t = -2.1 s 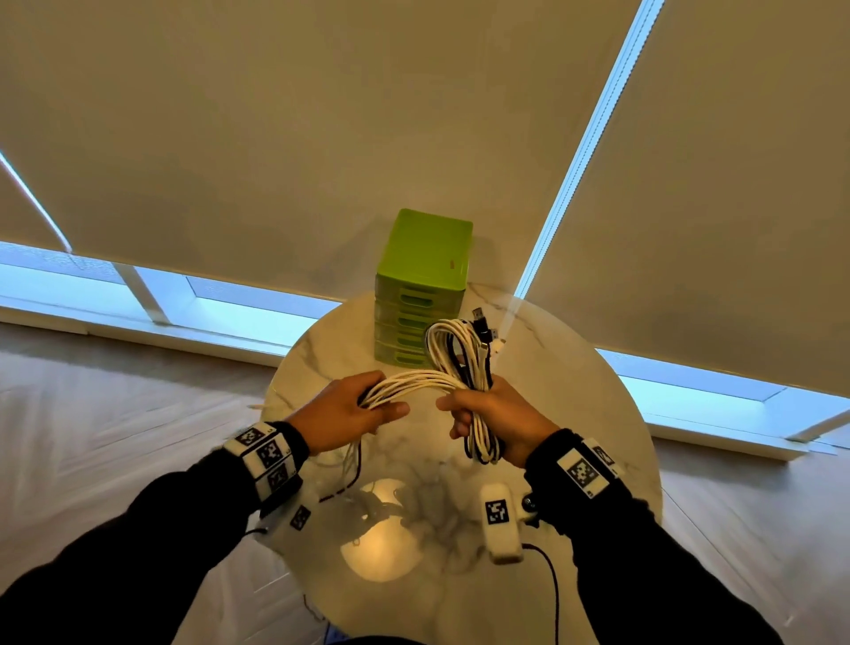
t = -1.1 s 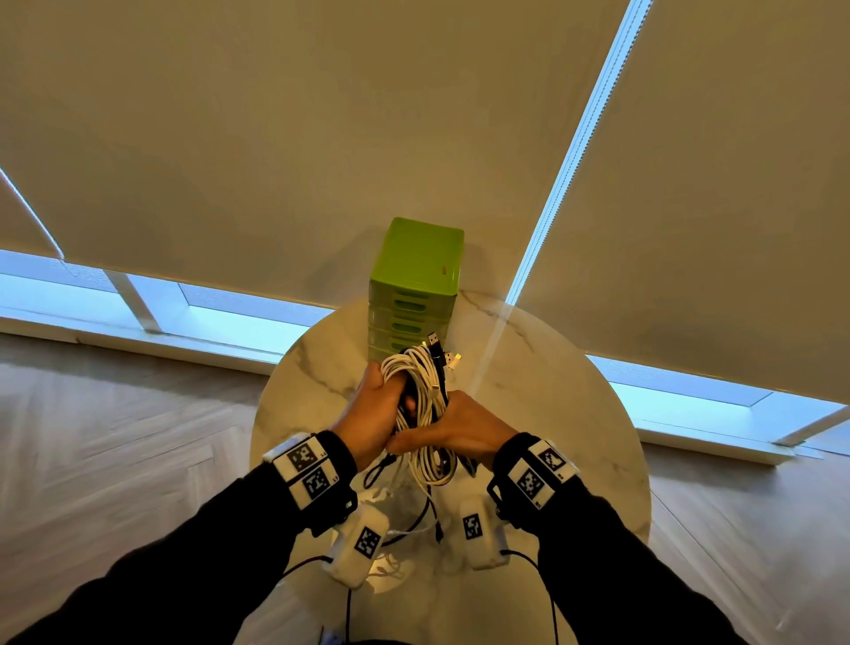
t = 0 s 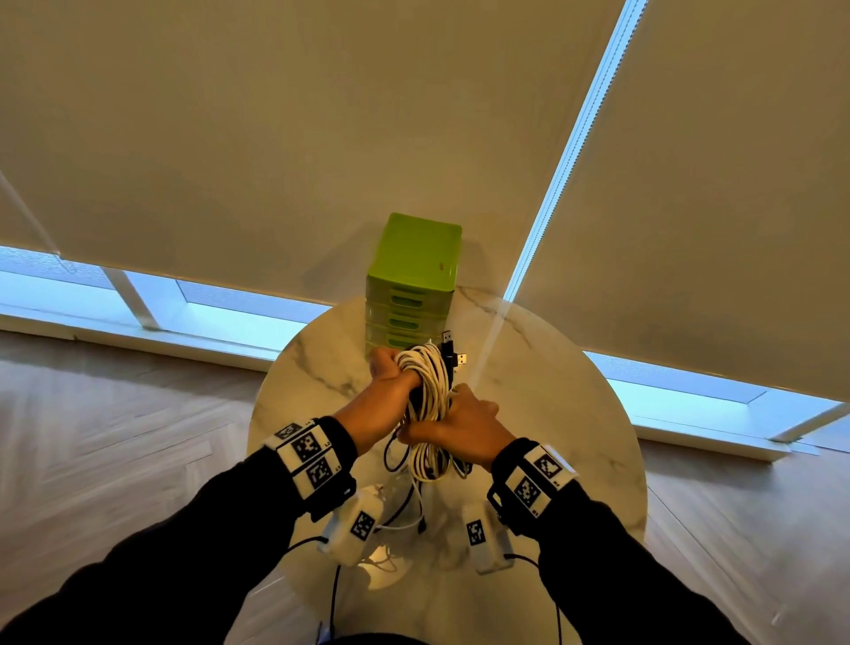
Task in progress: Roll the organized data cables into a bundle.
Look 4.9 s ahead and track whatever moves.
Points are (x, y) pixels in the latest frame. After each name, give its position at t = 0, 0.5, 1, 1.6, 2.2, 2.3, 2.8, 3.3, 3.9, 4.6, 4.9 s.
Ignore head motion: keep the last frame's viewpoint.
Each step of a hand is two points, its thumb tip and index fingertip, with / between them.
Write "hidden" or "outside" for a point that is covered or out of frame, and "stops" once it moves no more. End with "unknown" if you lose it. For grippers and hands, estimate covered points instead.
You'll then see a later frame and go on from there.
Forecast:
bundle of white and black data cables: (428, 408) (481, 383) (474, 383) (505, 362) (491, 371) (489, 374) (471, 396) (468, 424) (490, 414) (470, 422) (476, 422)
left hand: (413, 366)/(404, 360) (433, 402)/(432, 412) (421, 432)/(435, 401) (422, 407)/(416, 375) (431, 363)/(429, 371) (439, 365)/(432, 375) (443, 359)/(475, 368) (465, 377)/(444, 384) (442, 387)/(423, 372) (445, 369)/(482, 379) (434, 360)/(454, 375)
right hand: (398, 430)/(407, 420) (448, 385)/(439, 384) (442, 391)/(436, 389) (474, 357)/(479, 359) (455, 372)/(462, 378) (457, 377)/(462, 383) (443, 412)/(430, 391) (436, 454)/(427, 415) (468, 436)/(454, 413) (449, 448)/(443, 427) (446, 434)/(446, 426)

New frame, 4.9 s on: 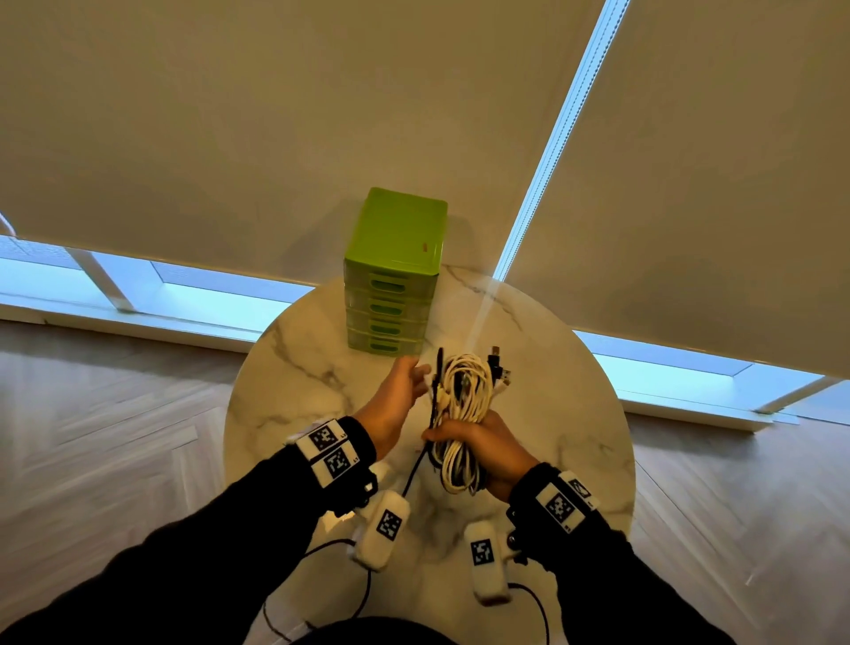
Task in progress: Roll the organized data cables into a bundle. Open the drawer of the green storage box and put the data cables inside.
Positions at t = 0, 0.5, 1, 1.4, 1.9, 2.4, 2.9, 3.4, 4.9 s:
bundle of white and black data cables: (461, 419) (481, 380) (470, 405) (432, 413) (438, 410) (498, 382) (505, 386) (483, 417) (431, 405)
left hand: (416, 353)/(438, 367) (433, 427)/(424, 472) (386, 395)/(358, 390) (399, 346)/(422, 359) (394, 339)/(445, 360) (438, 431)/(443, 461) (431, 437)/(413, 444) (429, 387)/(402, 390) (455, 382)/(434, 352)
right hand: (429, 433)/(429, 422) (453, 370)/(449, 372) (441, 428)/(445, 423) (408, 436)/(408, 411) (418, 439)/(428, 419) (459, 381)/(458, 386) (473, 385)/(469, 387) (459, 447)/(465, 440) (411, 435)/(402, 392)

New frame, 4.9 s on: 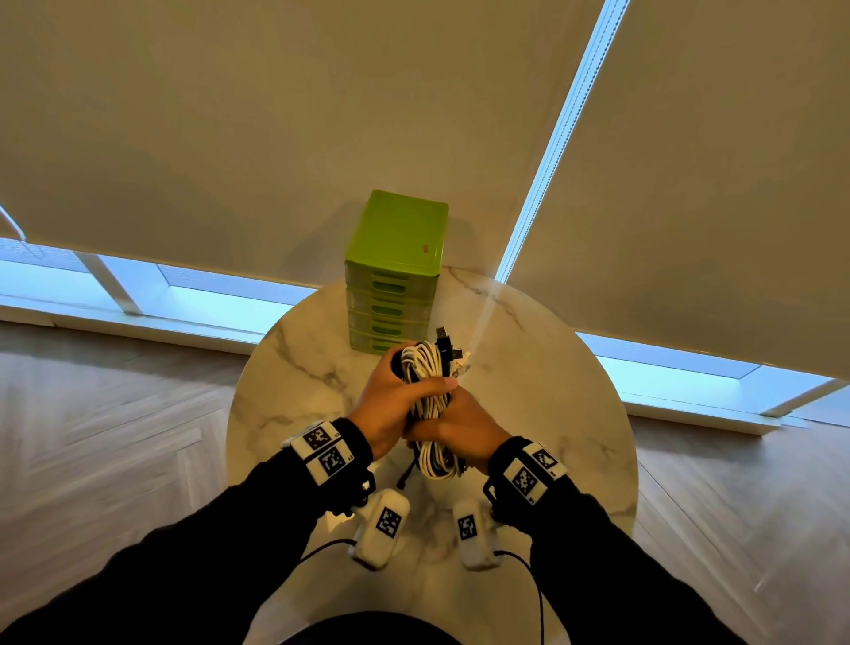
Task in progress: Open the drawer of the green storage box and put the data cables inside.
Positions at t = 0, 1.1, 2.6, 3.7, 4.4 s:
bundle of white and black data cables: (430, 404) (434, 395) (397, 370) (362, 372) (380, 378)
translucent drawer with green handle: (381, 344) (381, 344) (372, 426) (359, 427) (359, 427)
left hand: (454, 381)/(434, 352) (383, 337)/(394, 341) (360, 423)/(375, 434) (348, 359)/(353, 352) (398, 363)/(391, 361)
right hand: (410, 434)/(402, 391) (413, 412)/(412, 391) (376, 386)/(380, 383) (344, 363)/(388, 376) (362, 382)/(408, 353)

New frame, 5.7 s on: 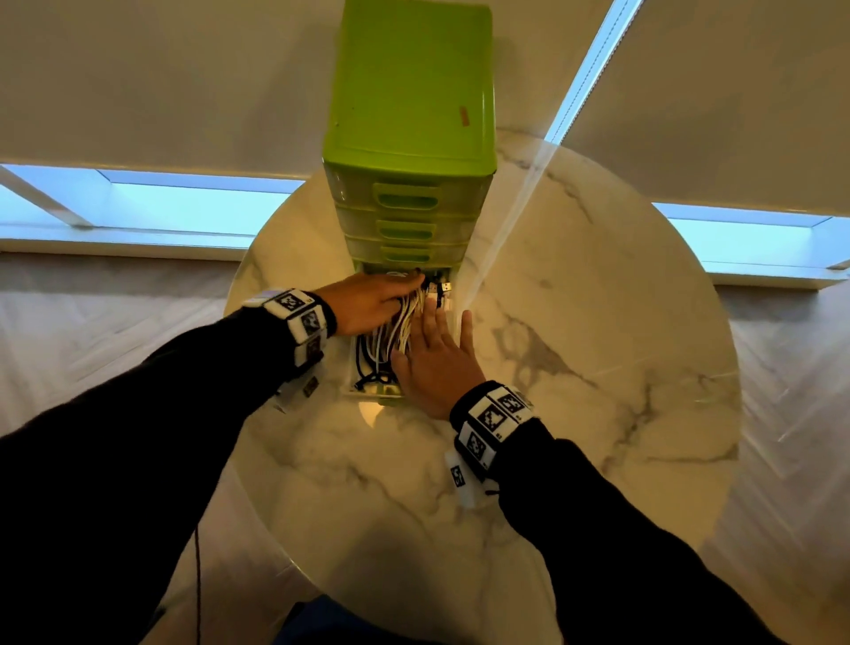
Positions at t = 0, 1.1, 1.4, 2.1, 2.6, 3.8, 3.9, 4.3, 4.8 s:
bundle of white and black data cables: (400, 332) (399, 326) (400, 325) (398, 305) (395, 306) (401, 278) (402, 278) (404, 270) hidden
translucent drawer with green handle: (388, 395) (388, 395) (391, 397) (392, 366) (395, 363) (398, 312) (399, 313) (407, 293) (404, 270)
left hand: (400, 300)/(423, 272) (377, 309)/(393, 299) (384, 307)/(355, 259) (383, 266)/(348, 212) (384, 268)/(348, 210) (372, 247)/(349, 212) (371, 248)/(349, 212) (380, 294)/(345, 221) (361, 263)/(352, 236)
right hand: (395, 349)/(415, 310) (340, 412)/(384, 314) (374, 401)/(387, 315) (363, 372)/(384, 282) (367, 328)/(425, 272) (409, 312)/(398, 282) (422, 318)/(405, 291) (438, 304)/(463, 246) (453, 269)/(460, 247)

